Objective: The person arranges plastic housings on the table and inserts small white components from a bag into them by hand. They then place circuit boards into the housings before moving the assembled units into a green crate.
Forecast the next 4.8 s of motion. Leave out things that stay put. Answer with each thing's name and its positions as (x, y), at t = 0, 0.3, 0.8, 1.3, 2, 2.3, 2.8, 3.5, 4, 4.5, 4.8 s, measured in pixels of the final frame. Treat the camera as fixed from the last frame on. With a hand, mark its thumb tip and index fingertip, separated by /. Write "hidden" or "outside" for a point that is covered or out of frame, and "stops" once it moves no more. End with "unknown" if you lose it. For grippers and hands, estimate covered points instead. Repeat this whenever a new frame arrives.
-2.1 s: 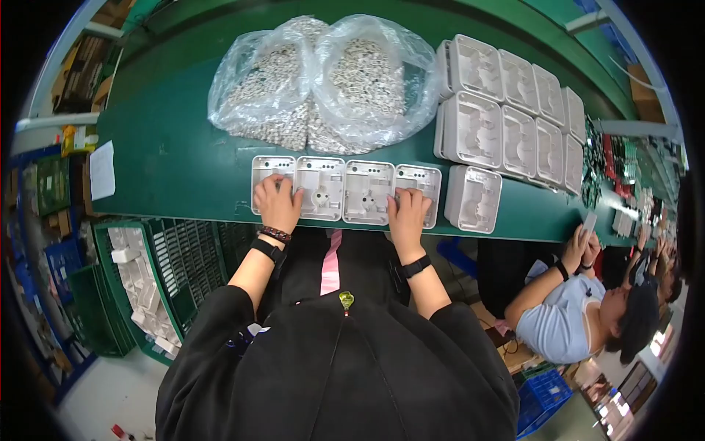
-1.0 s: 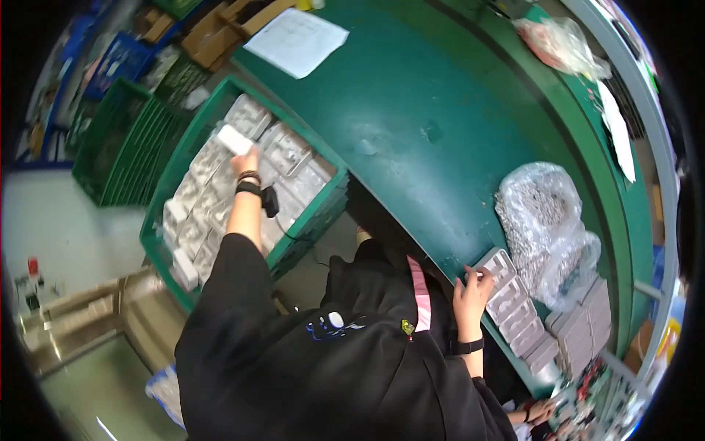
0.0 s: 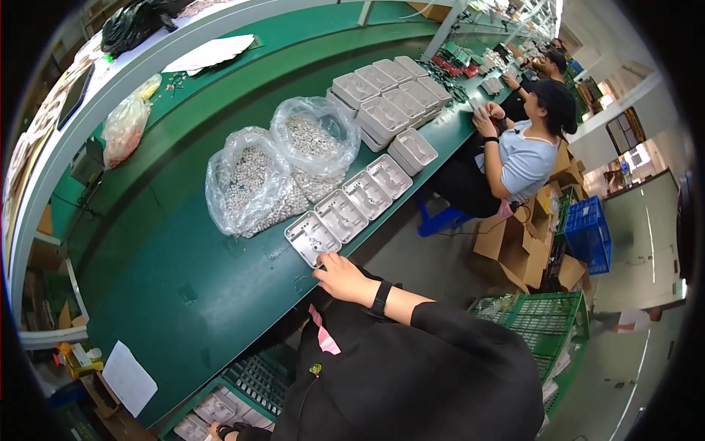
white plastic housing: hidden hidden hidden (204, 422) (199, 371) (274, 298) (277, 285) (276, 265) (279, 266) (276, 259) (276, 259)
white plastic housing: hidden hidden hidden hidden (147, 389) (213, 290) (218, 292) (224, 302) (243, 293) (247, 283) (247, 283)
left hand: (189, 416)/(184, 419) (191, 393)/(187, 395) (202, 415)/(200, 418) (198, 440)/outside (181, 387)/(162, 378) (254, 301)/(245, 285) (258, 287)/(250, 278) (255, 298)/(235, 289) (271, 300)/(262, 292) (265, 323)/(249, 311) outside
right hand: (321, 286)/(316, 276) (323, 290)/(319, 279) (319, 299)/(316, 290) (314, 305)/(309, 296) (304, 291)/(291, 277) (297, 298)/(277, 280) (307, 298)/(286, 287) (297, 281)/(292, 278) (303, 283)/(298, 276) (295, 307)/(286, 306) (287, 328)/(278, 327)

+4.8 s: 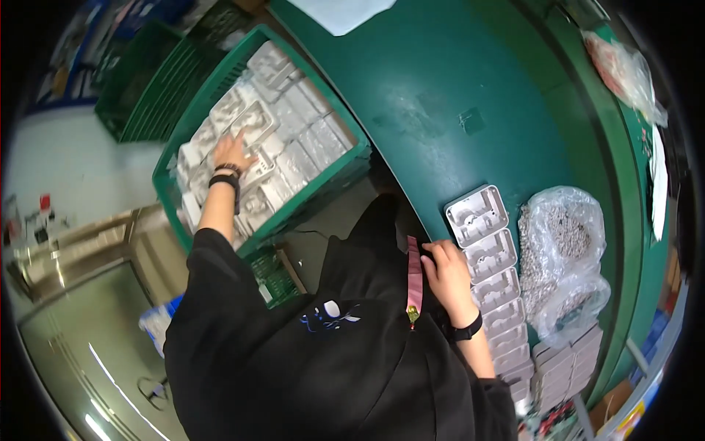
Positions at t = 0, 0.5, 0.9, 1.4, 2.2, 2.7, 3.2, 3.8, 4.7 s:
white plastic housing: hidden (253, 173) (288, 150) (459, 165) (452, 177) (458, 175) stops
white plastic housing: (253, 122) (250, 121) (268, 70) (463, 83) (428, 129) (436, 128) stops
white plastic housing: hidden hidden hidden hidden hidden (269, 54) (261, 65) (459, 14) (515, 121)
left hand: (257, 158)/(245, 131) (250, 154)/(248, 143) (265, 122)/(269, 113) (426, 96)/(425, 88) (413, 106)/(420, 110) (321, 72)/(326, 62) (289, 74)/(284, 69) (422, 29)/(426, 21) (516, 137)/(522, 128)
right hand: (425, 258)/(428, 248) (409, 216)/(409, 202) (402, 198)/(409, 175) (470, 175)/(491, 152) (472, 189)/(476, 185) (476, 203)/(483, 195) (449, 188)/(459, 183) (481, 237)/(491, 233) (491, 296)/(500, 292)

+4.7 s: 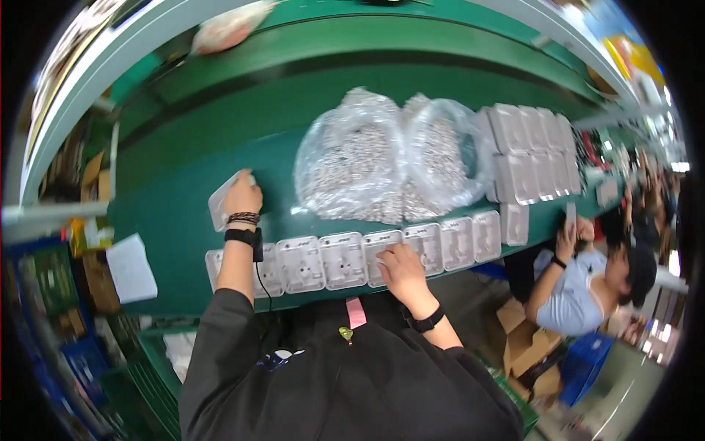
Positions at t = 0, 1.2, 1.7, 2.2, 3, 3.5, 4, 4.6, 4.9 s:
white plastic housing: (229, 201) (278, 191) stops
white plastic housing: hidden hidden (226, 379) (221, 380) (228, 199) (236, 196) (230, 198) (240, 189) (243, 193)
white plastic housing: (181, 374) (181, 374) (195, 370) (190, 371) (184, 190) (183, 208) (160, 220) stops
left hand: (256, 186)/(250, 175) (234, 264)/(215, 257) (218, 378)/(206, 375) (206, 381)/(202, 381) (207, 189)/(199, 192) (189, 214)/(185, 216) (232, 192)/(238, 183) (231, 197)/(222, 187) (181, 205)/(168, 202)
right hand: (385, 266)/(384, 256) (361, 289)/(353, 282) (293, 324)/(283, 318) (301, 323)/(289, 313) (345, 305)/(339, 290) (339, 298)/(336, 283) (335, 296)/(331, 280) (337, 296)/(334, 281) (341, 298)/(337, 281)

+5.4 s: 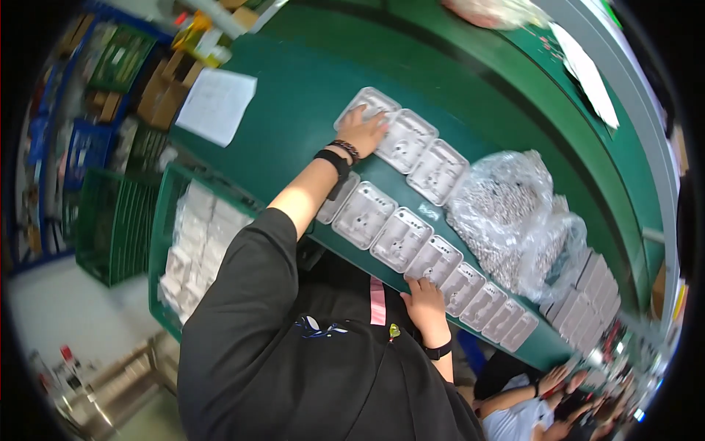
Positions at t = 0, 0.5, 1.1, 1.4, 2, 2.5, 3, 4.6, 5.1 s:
white plastic housing: hidden (178, 260) (178, 260) (179, 252) (227, 193) (324, 89) (336, 96) stops
white plastic housing: hidden (198, 291) (202, 273) (195, 265) (199, 234) (237, 119) (283, 159) (345, 193) (343, 197)
left hand: (381, 131)/(378, 115) (211, 283)/(203, 277) (208, 267)/(205, 264) (204, 255)/(203, 252) (231, 230)/(234, 226) (242, 119)/(240, 115) (284, 155)/(276, 149) (336, 169)/(310, 154) (362, 114)/(347, 95)
right hand: (402, 296)/(407, 279) (345, 288)/(336, 273) (308, 277)/(303, 265) (307, 276)/(303, 263) (276, 221)/(266, 201) (306, 117)/(317, 108) (325, 157)/(330, 140) (525, 342)/(535, 342) (503, 365)/(518, 363)

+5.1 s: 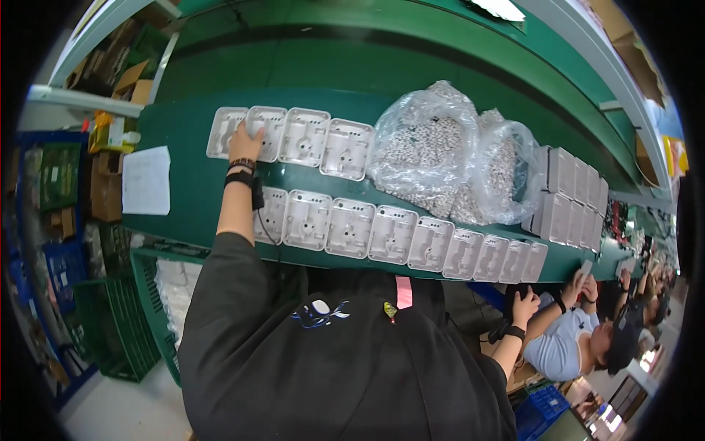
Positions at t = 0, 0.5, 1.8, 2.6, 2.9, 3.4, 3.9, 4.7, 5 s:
handful of small white components: hidden hidden hidden hidden (415, 114) (435, 177) (423, 167) (463, 223) (492, 248)
left hand: (262, 131)/(243, 121) (379, 131)/(379, 117) (406, 106)/(403, 116) (427, 131)/(420, 122) (425, 113)/(417, 109) (426, 149)/(436, 153) (417, 149)/(423, 152) (469, 204)/(475, 208) (496, 225)/(503, 233)
right hand: (516, 293)/(530, 284) (508, 266)/(512, 260) (491, 271)/(490, 266) (480, 283)/(481, 276) (476, 278)/(476, 271) (463, 217)/(471, 202) (448, 178)/(452, 170) (472, 233)/(477, 224) (518, 247)/(522, 240)

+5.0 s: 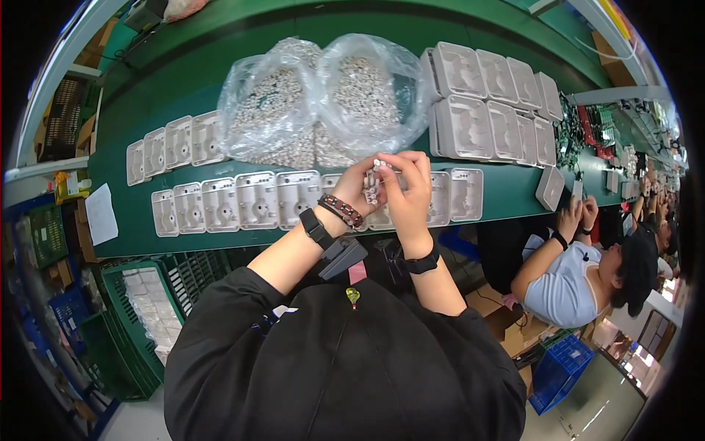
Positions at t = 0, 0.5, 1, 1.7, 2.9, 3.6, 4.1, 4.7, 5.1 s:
handful of small white components: (372, 183) (449, 215) (448, 222) (416, 208) (410, 222) (413, 215) (399, 210) (354, 205) (391, 218)
left hand: (370, 155)/(380, 161) (456, 217)/(451, 227) (460, 229)/(449, 226) (433, 207)/(427, 215) (425, 228)/(414, 215) (425, 216)/(416, 211) (409, 209)/(401, 204) (367, 201)/(362, 201) (399, 223)/(395, 231)
right hand: (382, 168)/(382, 157) (462, 216)/(462, 208) (466, 224)/(467, 219) (461, 175)/(464, 174) (428, 229)/(427, 222) (434, 206)/(433, 204) (431, 207)/(431, 205) (432, 179)/(432, 174) (417, 218)/(412, 207)

